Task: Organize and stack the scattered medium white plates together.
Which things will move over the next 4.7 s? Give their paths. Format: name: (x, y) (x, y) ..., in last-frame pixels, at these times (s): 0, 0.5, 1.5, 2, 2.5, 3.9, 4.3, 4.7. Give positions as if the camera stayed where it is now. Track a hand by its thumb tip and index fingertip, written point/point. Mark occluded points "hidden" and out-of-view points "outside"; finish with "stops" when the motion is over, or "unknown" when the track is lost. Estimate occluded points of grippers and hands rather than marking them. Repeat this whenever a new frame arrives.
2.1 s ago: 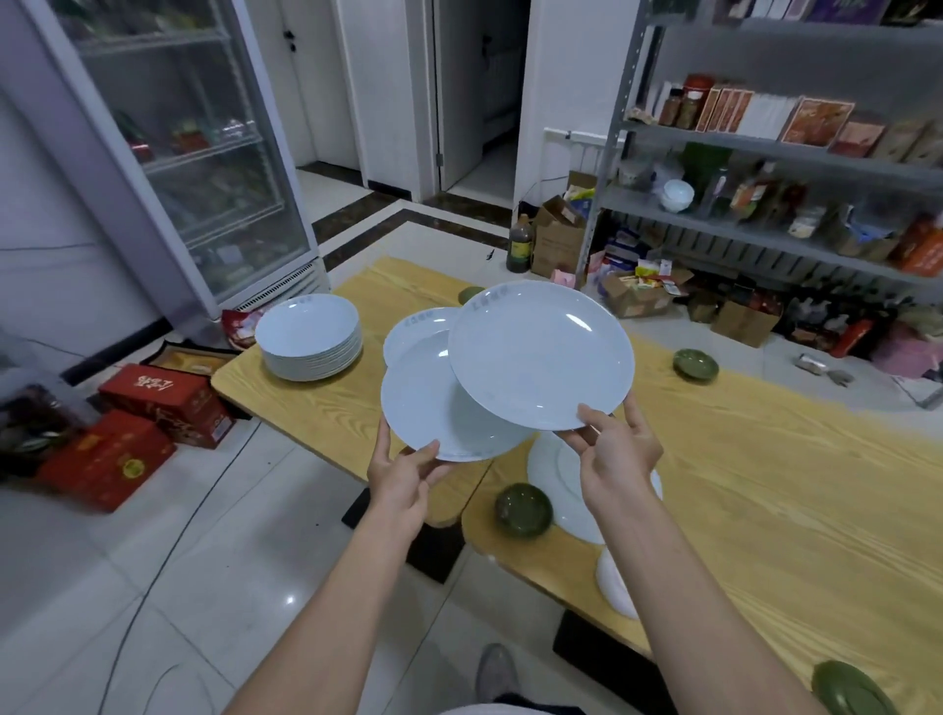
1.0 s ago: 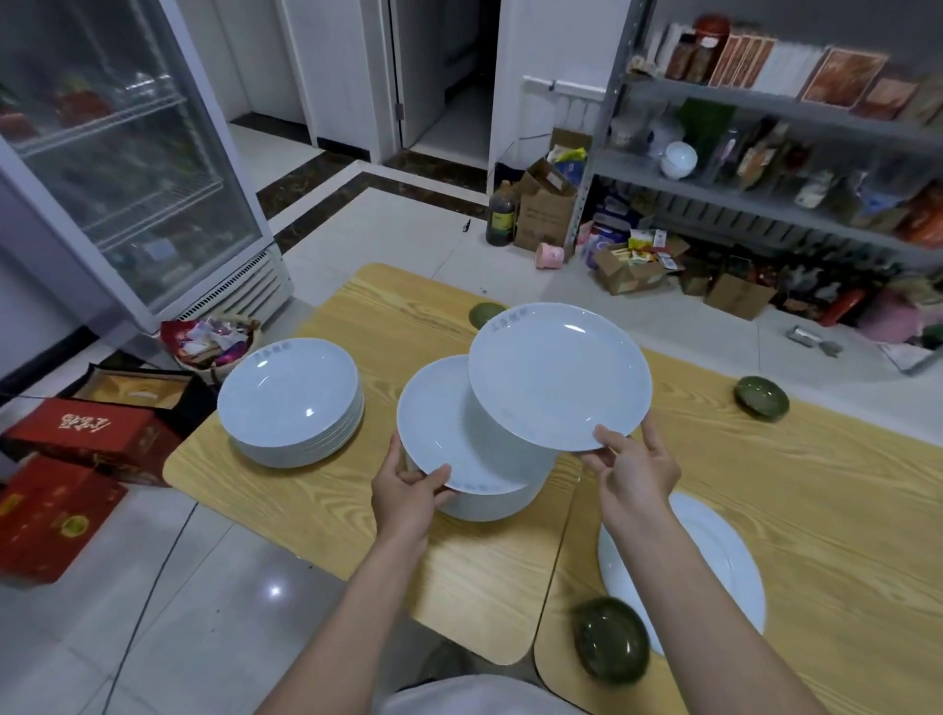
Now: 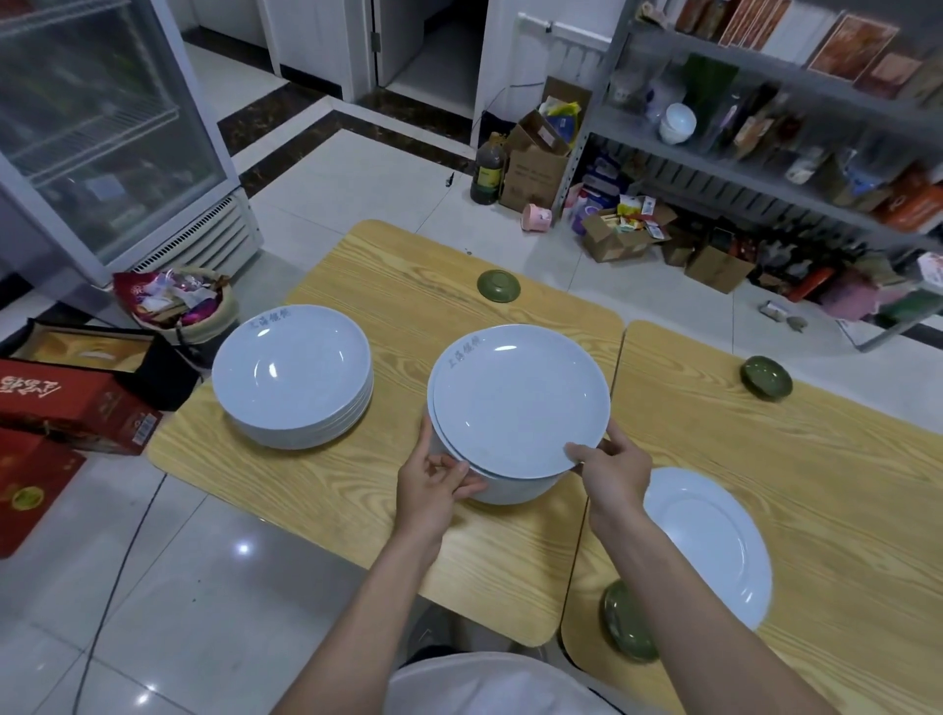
medium white plate: (520, 401) (514, 403) (478, 382) stops
medium white plate: (700, 543) (700, 543) (700, 543) (700, 543) (706, 555) (798, 459) (799, 491) (772, 513)
left hand: (467, 465)/(429, 412) (464, 471)/(429, 413) (748, 585)/(723, 509) (803, 603)/(776, 530) (684, 541)/(635, 519) (741, 432)/(760, 445) (740, 490)/(744, 462) (748, 500)/(725, 469)
right hand: (567, 451)/(590, 405) (556, 455)/(584, 418) (778, 587)/(791, 514) (837, 608)/(849, 539) (776, 569)/(793, 560) (934, 479)/(868, 483) (918, 551)/(919, 513) (883, 588)/(890, 540)

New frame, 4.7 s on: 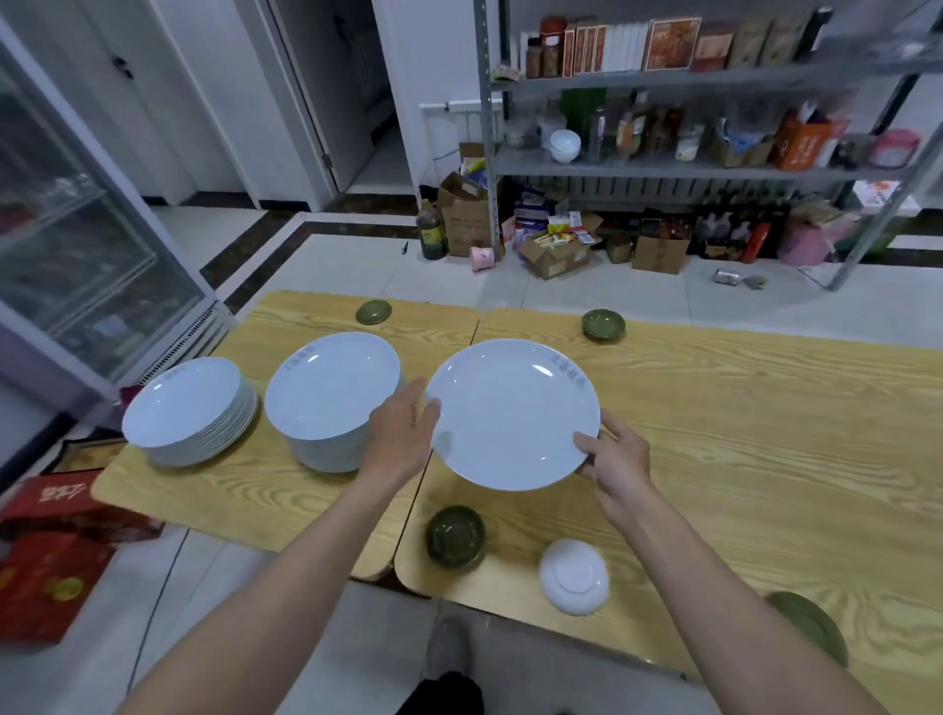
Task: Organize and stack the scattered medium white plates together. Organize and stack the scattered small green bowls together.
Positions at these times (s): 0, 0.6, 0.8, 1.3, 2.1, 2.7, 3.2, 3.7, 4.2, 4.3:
medium white plate: (513, 414) (391, 390) (370, 390) (352, 387) (353, 389) (346, 387) stops
left hand: (430, 395)/(429, 380) (311, 374)/(305, 340) (285, 370)/(284, 340) (277, 364)/(278, 334) (295, 362)/(298, 336) (315, 334)/(310, 303) (317, 300)/(315, 276) (328, 287)/(325, 284) (358, 293)/(346, 305) (362, 297)/(346, 305)
right hand: (573, 443)/(585, 407) (402, 412)/(430, 386) (372, 414)/(401, 389) (366, 406)/(364, 380) (369, 409)/(365, 394) (345, 330)/(358, 290) (333, 297)/(346, 264) (343, 290)/(369, 277) (371, 298)/(391, 308) (373, 302)/(394, 311)

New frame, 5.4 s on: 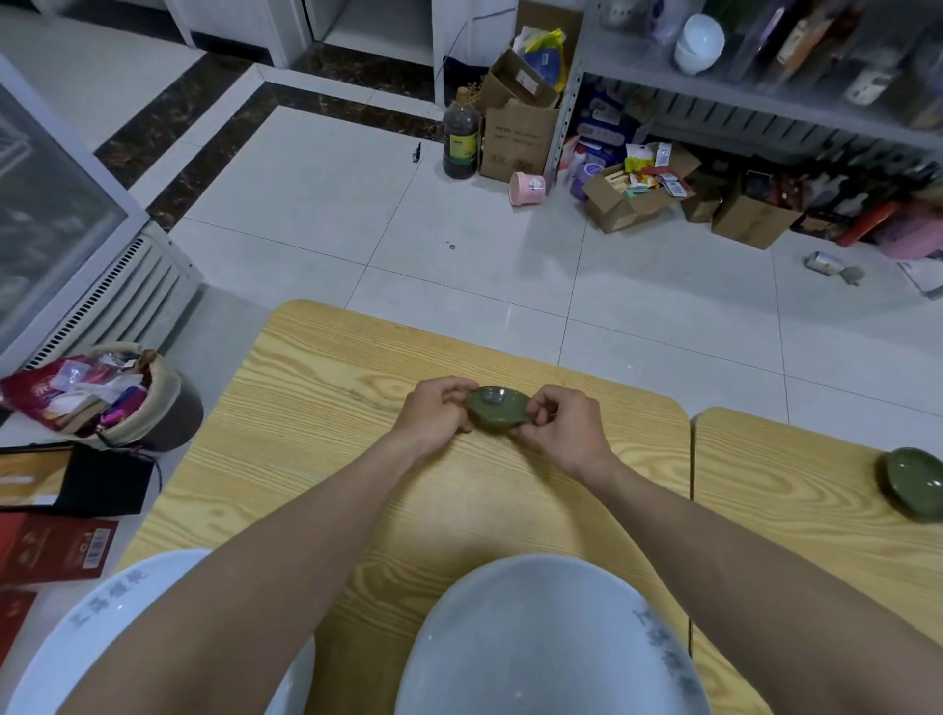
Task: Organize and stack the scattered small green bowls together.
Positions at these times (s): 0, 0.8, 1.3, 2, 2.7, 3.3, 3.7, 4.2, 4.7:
small green bowl: (497, 405) (556, 415) outside outside outside outside outside outside outside
small green bowl: (915, 482) (915, 482) (915, 482) (915, 482) (915, 482) (915, 482) (916, 480) (890, 477) outside
left hand: (461, 424)/(481, 390) (515, 409)/(515, 368) (915, 651)/(889, 534) outside outside outside outside/(918, 484) (896, 490)/(879, 450) outside
right hand: (514, 433)/(527, 421) (587, 443)/(592, 422) outside outside outside outside outside outside outside

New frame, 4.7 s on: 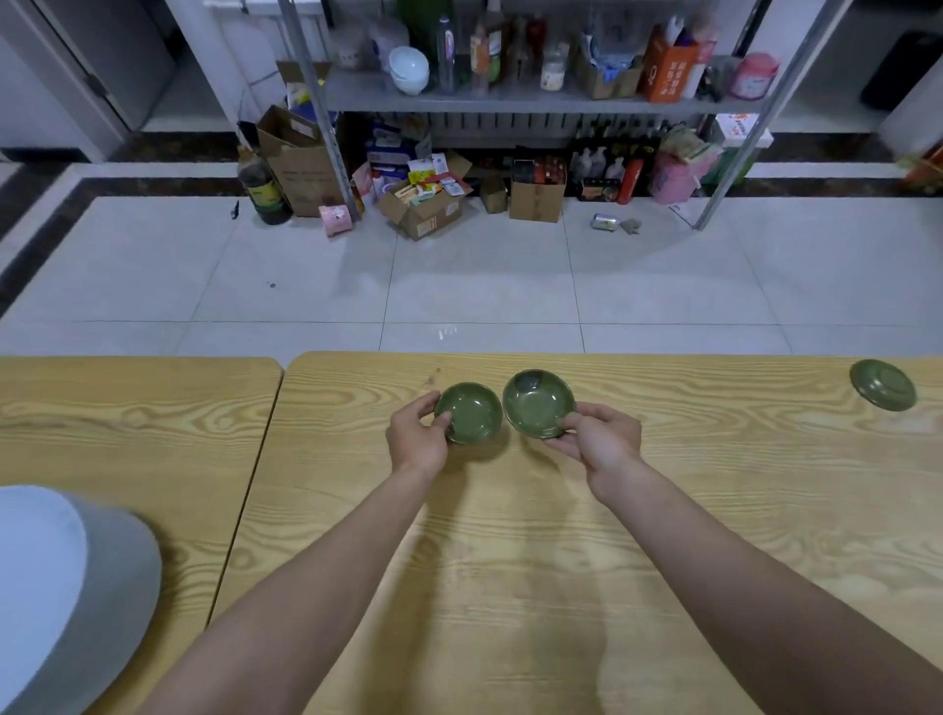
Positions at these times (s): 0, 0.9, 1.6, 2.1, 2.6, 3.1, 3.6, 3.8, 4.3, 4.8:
small green bowl: (538, 404) (501, 679) (461, 703) (450, 689) stops
small green bowl: (469, 413) (437, 666) (429, 664) hidden hidden hidden hidden hidden hidden hidden
left hand: (446, 414)/(438, 392) (391, 687)/(393, 635) (410, 706)/(413, 666) (400, 705)/(411, 666) (397, 689)/(405, 655) outside/(587, 662) outside outside outside outside
right hand: (558, 429)/(567, 412) outside/(541, 706) outside outside/(485, 706) (483, 710)/(494, 693) outside outside outside outside outside

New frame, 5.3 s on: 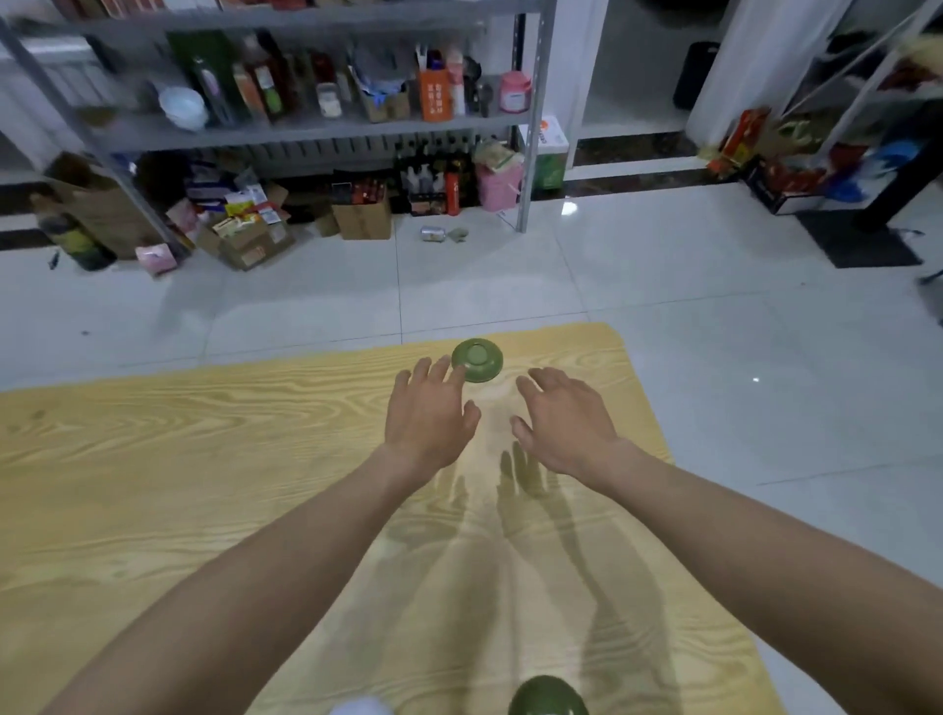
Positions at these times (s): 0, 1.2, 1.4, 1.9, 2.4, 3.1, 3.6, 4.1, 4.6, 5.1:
small green bowl: (476, 360) (475, 357) (479, 365) (487, 411) (525, 418) (636, 671) outside outside (647, 703) (660, 713)
small green bowl: (547, 699) (547, 699) (547, 699) (547, 699) (547, 699) (547, 699) (547, 699) (546, 710) (550, 696) (549, 668)
left hand: (471, 398)/(461, 364) (478, 366)/(453, 357) (475, 384)/(456, 364) (464, 417)/(466, 402) (499, 454)/(491, 413) outside/(542, 668) outside/(505, 714) outside outside outside/(558, 713)
right hand: (512, 409)/(522, 377) (479, 360)/(500, 358) (485, 384)/(503, 368) (504, 407)/(503, 397) (548, 430)/(551, 419) outside/(694, 712) outside outside outside outside

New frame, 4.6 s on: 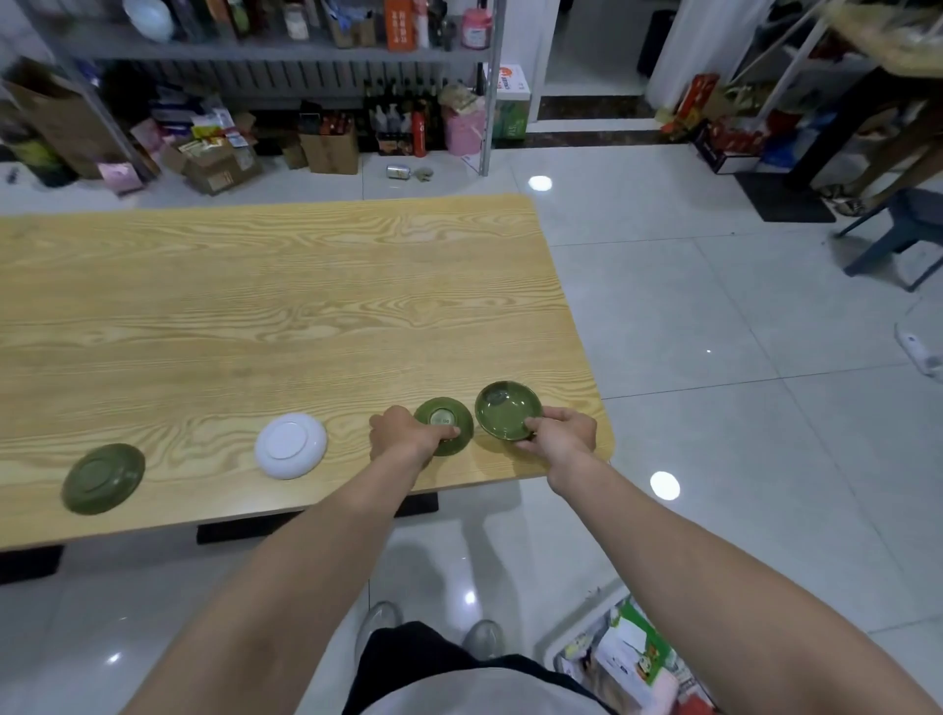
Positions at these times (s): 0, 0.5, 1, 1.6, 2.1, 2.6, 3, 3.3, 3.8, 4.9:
small green bowl: (508, 410) (516, 412) (523, 426) (495, 422) (463, 394) (356, 413) (173, 460) (21, 484) outside outside
small green bowl: (443, 425) (440, 396) (428, 408) (431, 413) (393, 407) (283, 436) (133, 483) outside outside outside
left hand: (467, 427)/(420, 433) (442, 418)/(440, 406) (423, 442)/(429, 431) (403, 428)/(394, 402) (360, 423)/(353, 393) (234, 468)/(219, 435) (45, 537)/(29, 501) outside outside outside
right hand: (527, 424)/(536, 412) (533, 428)/(543, 415) (543, 444)/(549, 432) (514, 438)/(524, 425) (482, 409)/(494, 391) (379, 426)/(390, 405) (204, 470)/(216, 446) (41, 496)/(76, 464) outside outside

